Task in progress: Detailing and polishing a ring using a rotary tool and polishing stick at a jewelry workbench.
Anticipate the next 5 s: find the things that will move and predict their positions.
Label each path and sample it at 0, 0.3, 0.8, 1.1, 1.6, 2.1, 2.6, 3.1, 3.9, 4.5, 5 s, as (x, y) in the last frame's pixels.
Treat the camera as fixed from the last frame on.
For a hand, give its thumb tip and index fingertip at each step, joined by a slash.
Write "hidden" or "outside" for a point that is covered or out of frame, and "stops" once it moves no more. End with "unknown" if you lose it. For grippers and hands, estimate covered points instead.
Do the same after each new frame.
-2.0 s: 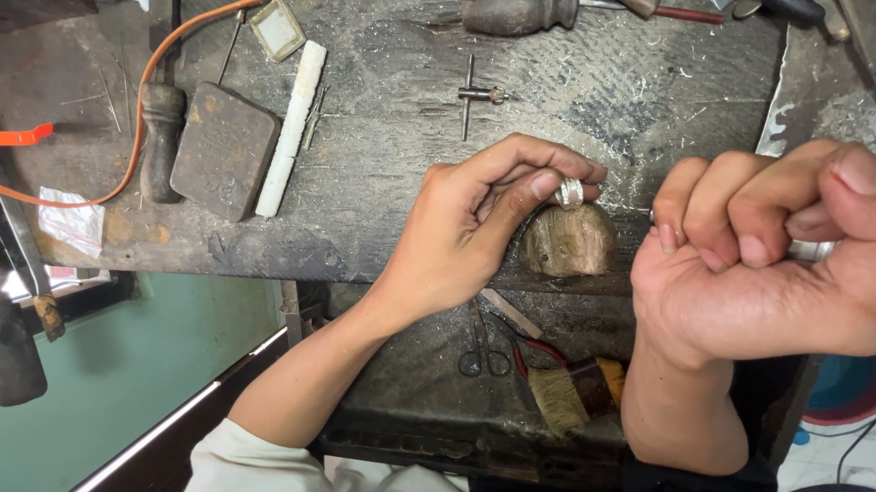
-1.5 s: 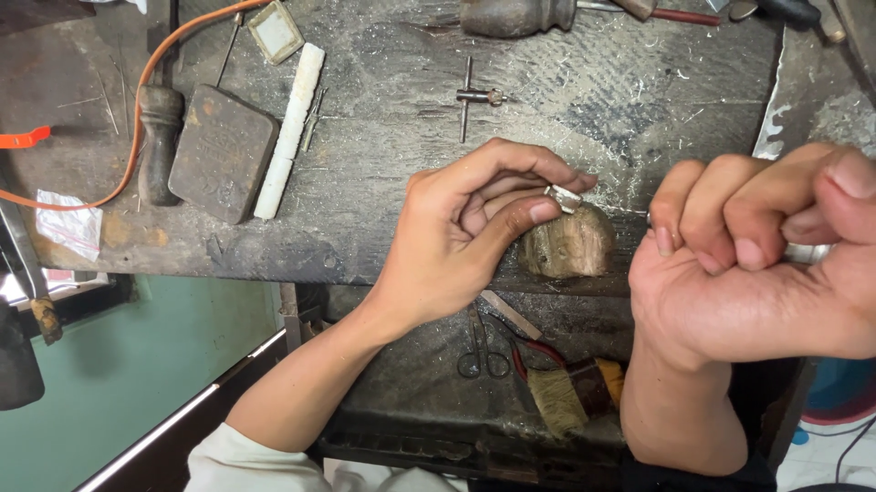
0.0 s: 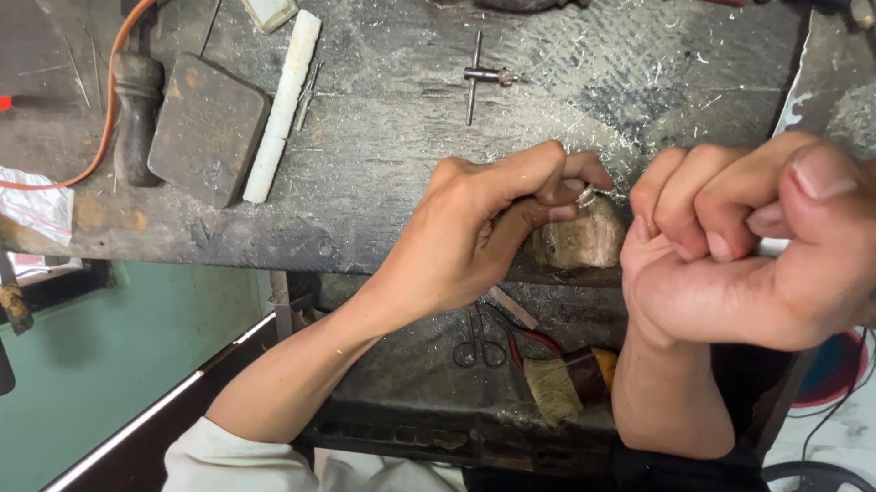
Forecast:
metal rotary tool handpiece with bit: (769, 245) (761, 240) (762, 228) (768, 227) (839, 257) (844, 255) (842, 253) (839, 253) (819, 243) (797, 240) (781, 238)
left hand: (550, 201)/(599, 174) (545, 203)/(599, 181) (549, 199)/(597, 186) (555, 204)/(596, 195) (566, 190)/(558, 206) (564, 185)/(579, 190) (558, 162)/(604, 168) (559, 156)/(602, 162) (561, 198)/(550, 203) (562, 206)/(555, 210) (556, 202)/(547, 216)
right hand: (803, 180)/(749, 250) (792, 170)/(746, 240) (782, 166)/(761, 227) (789, 165)/(756, 232) outside/(804, 256) outside/(814, 253) outside/(844, 236) outside/(834, 239) (871, 191)/(785, 247) (854, 183)/(778, 241) (832, 181)/(760, 247)

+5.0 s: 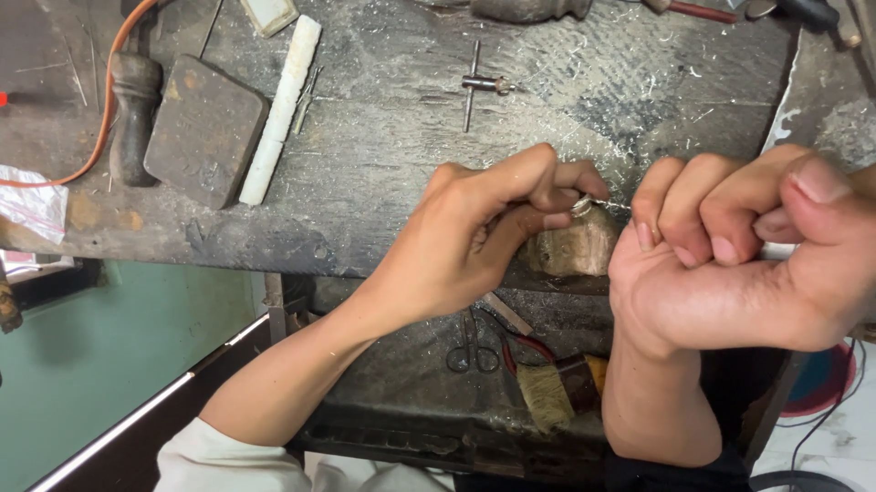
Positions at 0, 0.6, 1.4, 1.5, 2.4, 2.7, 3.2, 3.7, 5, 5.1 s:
silver ring: (582, 206) (579, 210) (580, 209) (579, 206) (574, 207) (573, 214) (567, 203) hidden (421, 208) (421, 208)
metal rotary tool handpiece with bit: (771, 250) (761, 245) (776, 260) (804, 271) (825, 267) (833, 270) (856, 277) outside outside outside
left hand: (552, 210)/(543, 223) (545, 212)/(525, 224) (558, 216)/(530, 231) (552, 224)/(527, 226) (565, 224)/(557, 197) (586, 240)/(563, 199) (555, 224)/(562, 176) (431, 234)/(451, 198) (432, 352)/(470, 331) (416, 328)/(430, 307)
right hand: (820, 195)/(750, 258) (776, 183)/(753, 240) (819, 211)/(766, 226) (861, 225)/(780, 249) outside/(796, 273) outside/(810, 275) outside/(828, 284) outside/(841, 305) outside outside

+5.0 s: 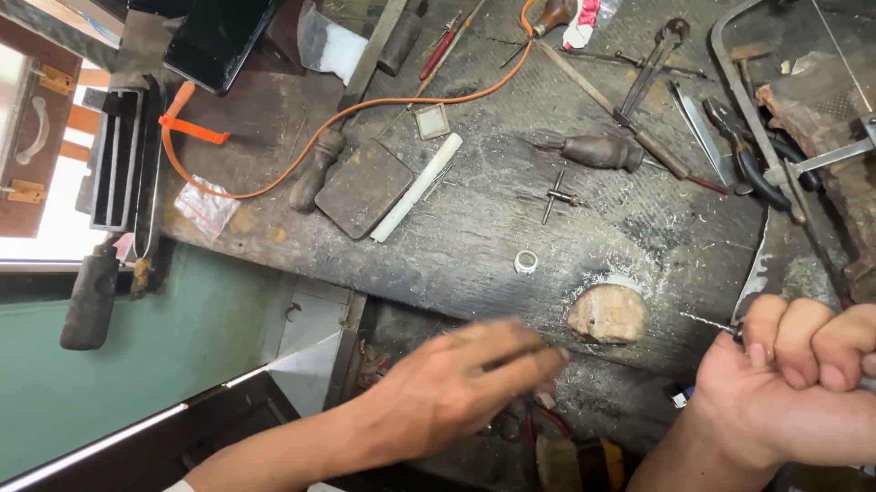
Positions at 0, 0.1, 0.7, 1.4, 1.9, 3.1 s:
metal rotary tool handpiece with bit: (851, 376) (855, 378) (819, 386) (760, 380) (807, 381) (822, 374)
white polishing stick: (416, 187) (416, 187) (456, 211) (572, 368) (422, 203) (407, 197)
left hand: (518, 366)/(553, 351) (515, 341)/(531, 325) (484, 207)/(477, 182) (594, 359)/(600, 320) (436, 201)/(429, 176) (457, 255)/(443, 258)
right hand: outside/(837, 383) outside/(839, 386) (850, 345)/(820, 395) (783, 337)/(767, 377) (841, 340)/(808, 387) (844, 328)/(823, 371)

